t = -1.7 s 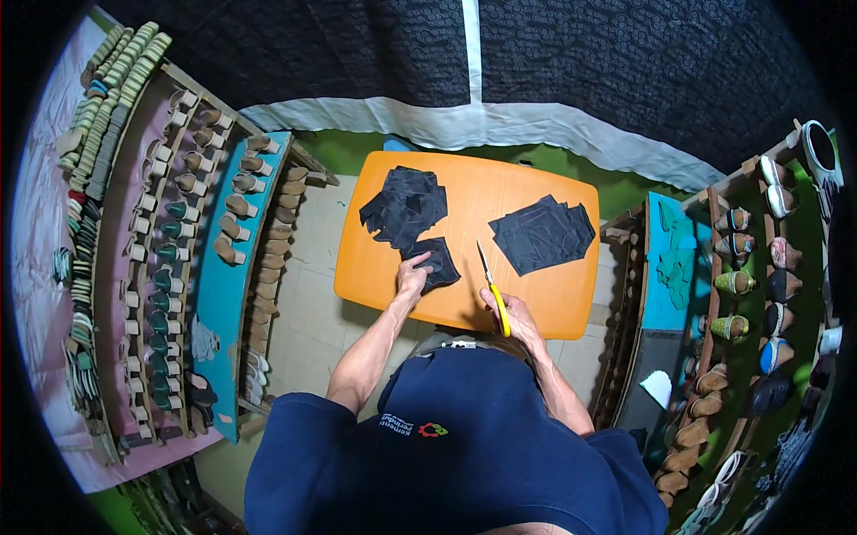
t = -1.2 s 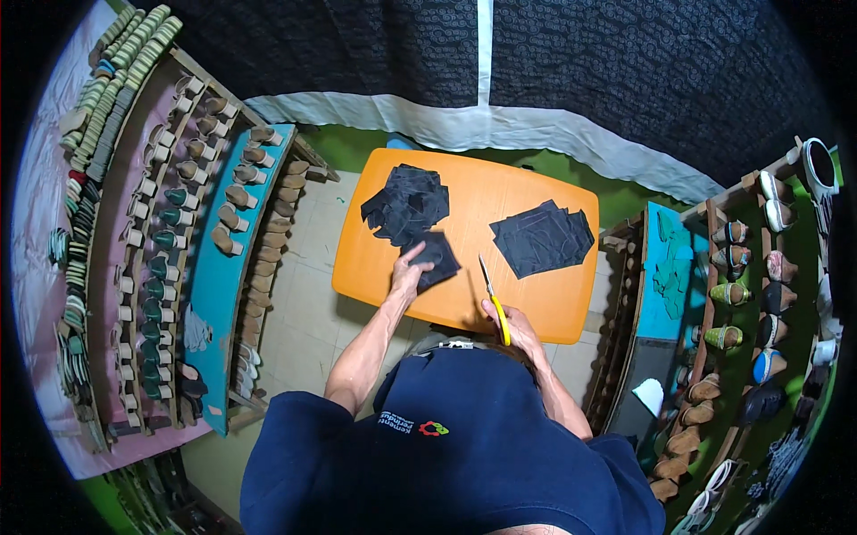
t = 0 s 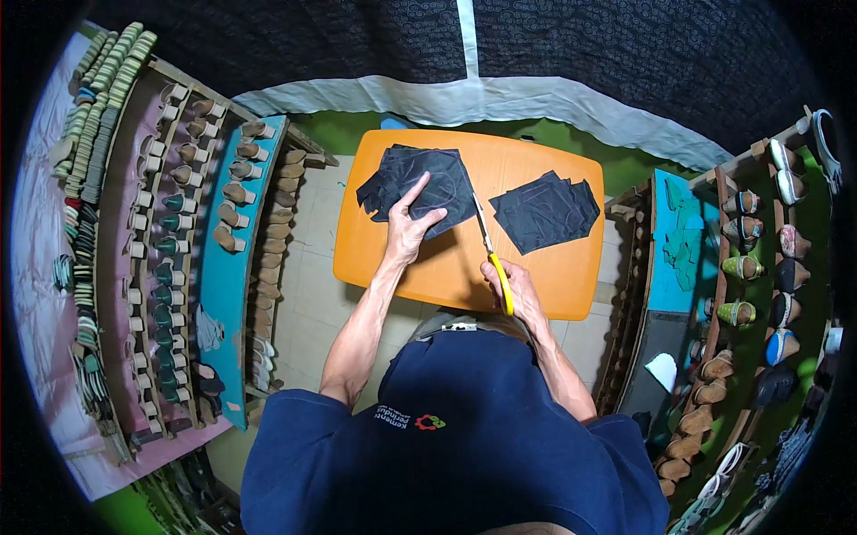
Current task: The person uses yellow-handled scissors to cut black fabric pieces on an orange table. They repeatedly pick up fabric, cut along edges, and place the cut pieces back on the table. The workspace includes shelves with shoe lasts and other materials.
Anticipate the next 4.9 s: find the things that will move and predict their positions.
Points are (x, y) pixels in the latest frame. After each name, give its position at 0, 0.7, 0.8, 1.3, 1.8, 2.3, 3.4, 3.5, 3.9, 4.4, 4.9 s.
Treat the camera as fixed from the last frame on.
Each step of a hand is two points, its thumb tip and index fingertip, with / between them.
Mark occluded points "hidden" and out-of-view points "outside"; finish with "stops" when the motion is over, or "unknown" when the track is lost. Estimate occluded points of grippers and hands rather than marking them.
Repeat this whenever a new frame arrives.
yellow-handled scissors: (491, 255) (492, 255) (493, 255) (496, 247) (496, 247) (500, 245) (503, 240) (502, 240) (503, 235) (509, 256) (495, 271)
black fabric piece with traced pattern: (435, 190) (437, 189) (440, 192) (447, 194) (449, 200) (454, 203) (461, 212) (460, 211) (461, 215) (444, 216) (438, 226)
right hand: (481, 265)/(494, 286) (481, 267)/(497, 286) (482, 267)/(493, 283) (485, 258)/(494, 276) (486, 258)/(493, 274) (488, 255)/(498, 272) (489, 248)/(498, 265) (489, 248)/(499, 266) (490, 244)/(497, 262) (502, 270)/(500, 282) (489, 286)/(499, 296)

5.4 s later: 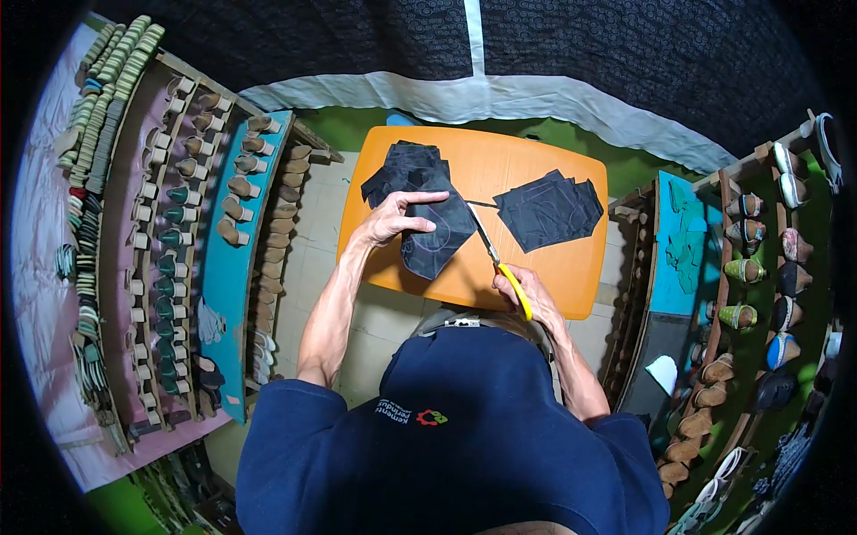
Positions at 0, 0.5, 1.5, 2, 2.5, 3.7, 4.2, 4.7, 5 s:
yellow-handled scissors: (499, 263) (500, 265) (500, 261) (499, 257) (498, 257) (498, 266) (489, 247) (487, 238) (488, 236)
black fabric piece with traced pattern: (437, 230) (435, 231) (443, 236) (450, 241) (453, 250) (439, 186) (456, 186) stops
left hand: (430, 230)/(447, 197) (431, 230)/(446, 197) (438, 237)/(455, 204) (446, 244)/(463, 211) (450, 253)/(467, 226) (436, 198)/(429, 180) (456, 201)/(438, 179) stops
right hand: (490, 279)/(503, 291) (491, 281)/(504, 291) (489, 279)/(510, 291) (487, 274)/(508, 286) (488, 272)/(507, 287) (486, 281)/(499, 290) (482, 257)/(481, 270) (483, 242)/(477, 262) (483, 241)/(482, 265)

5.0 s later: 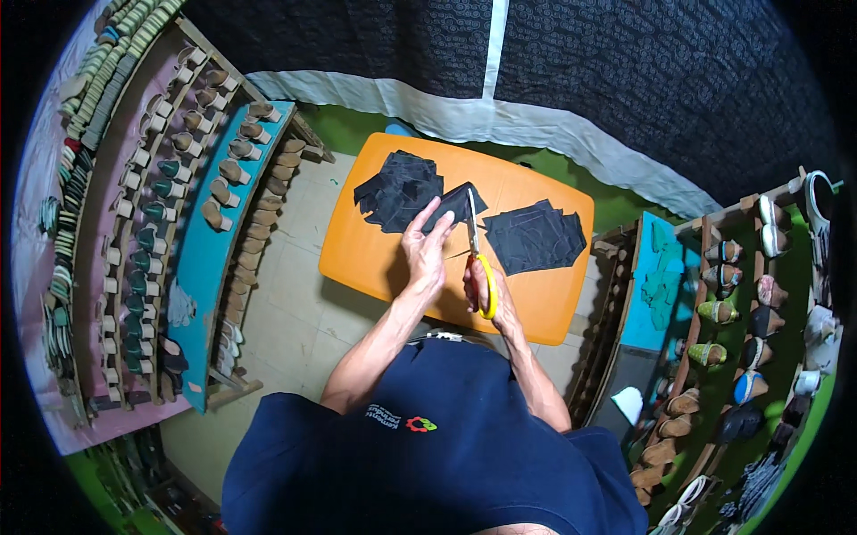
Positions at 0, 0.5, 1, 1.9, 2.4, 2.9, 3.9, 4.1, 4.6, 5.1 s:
yellow-handled scissors: (478, 255) (483, 251) (485, 247) (485, 249) (483, 250) (485, 260) (470, 272) stops
black fabric piece with traced pattern: (457, 206) (455, 203) (459, 208) (449, 204) (444, 208) (436, 199) (438, 199) (437, 199) (447, 211) (441, 211)
left hand: (449, 220)/(436, 199) (454, 221)/(439, 198) (462, 227)/(446, 200) (448, 226)/(435, 194) (447, 232)/(437, 196) (422, 205)/(417, 181) (442, 227)/(446, 197) (442, 226)/(446, 196) (442, 237)/(450, 202) (439, 226)/(448, 201)
right hand: (473, 260)/(468, 282) (477, 259)/(472, 280) (486, 249)/(470, 271) (483, 252)/(479, 278) (486, 252)/(474, 275) (477, 270)/(481, 292) (463, 287)/(473, 303) (463, 287)/(473, 304) (457, 288)/(475, 305) (460, 293)/(479, 309)

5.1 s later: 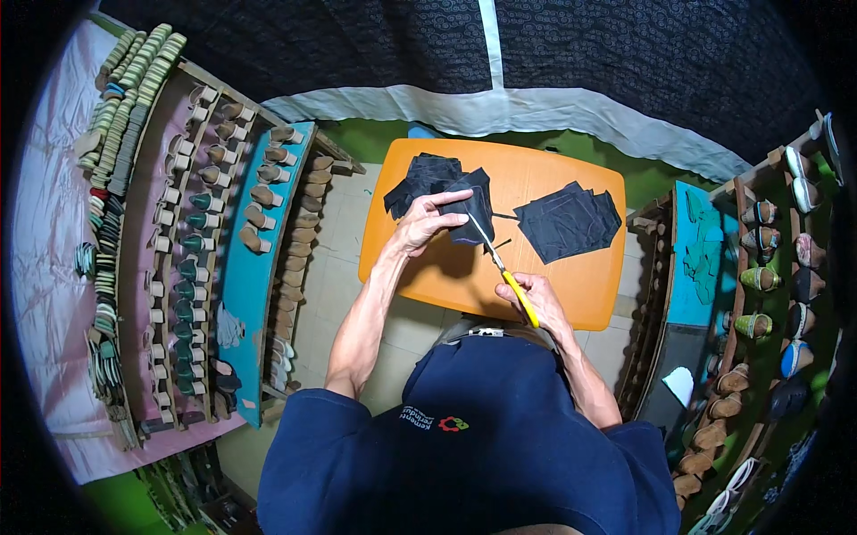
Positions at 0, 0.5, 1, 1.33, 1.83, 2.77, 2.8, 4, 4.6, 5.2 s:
black fabric piece with traced pattern: (466, 207) (464, 211) (472, 219) (472, 217) (476, 222) (477, 225) (477, 225) (475, 225) (476, 221) (482, 220)
right hand: (494, 287)/(516, 301) (498, 284)/(506, 301) (502, 280)/(510, 300) (504, 280)/(518, 300) (512, 279)/(510, 301) (507, 281)/(517, 302) (508, 280)/(518, 302) (513, 275)/(520, 299) stops

